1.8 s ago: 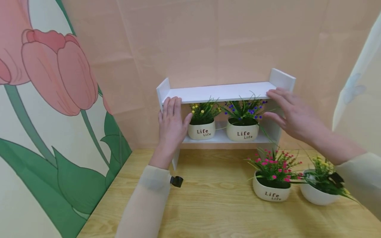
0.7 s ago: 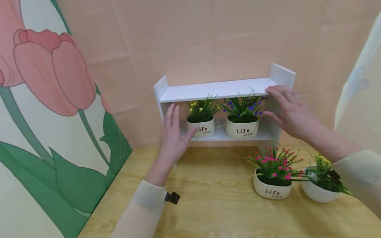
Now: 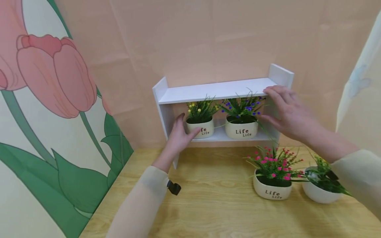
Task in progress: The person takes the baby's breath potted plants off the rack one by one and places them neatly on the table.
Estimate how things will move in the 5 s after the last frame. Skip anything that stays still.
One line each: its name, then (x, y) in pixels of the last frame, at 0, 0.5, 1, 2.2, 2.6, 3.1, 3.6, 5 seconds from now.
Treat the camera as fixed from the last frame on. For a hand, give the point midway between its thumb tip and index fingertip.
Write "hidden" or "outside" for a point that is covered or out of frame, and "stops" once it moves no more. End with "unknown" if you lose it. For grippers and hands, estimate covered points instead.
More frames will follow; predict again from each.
white pot with yellow flowers: (201, 122) (201, 122) (201, 122) (198, 124) (194, 130) (197, 141) (210, 159) (222, 176)
left hand: (199, 120) (203, 117) (205, 118) (201, 124) (197, 129) (201, 141) (215, 158) (225, 174)

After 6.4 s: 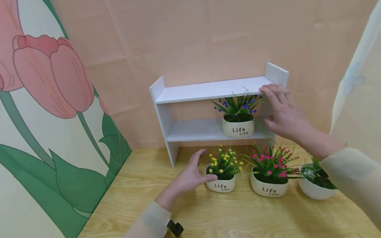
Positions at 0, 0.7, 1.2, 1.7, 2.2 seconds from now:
left hand: (218, 162) (214, 135) (225, 122) (236, 118) (244, 121)

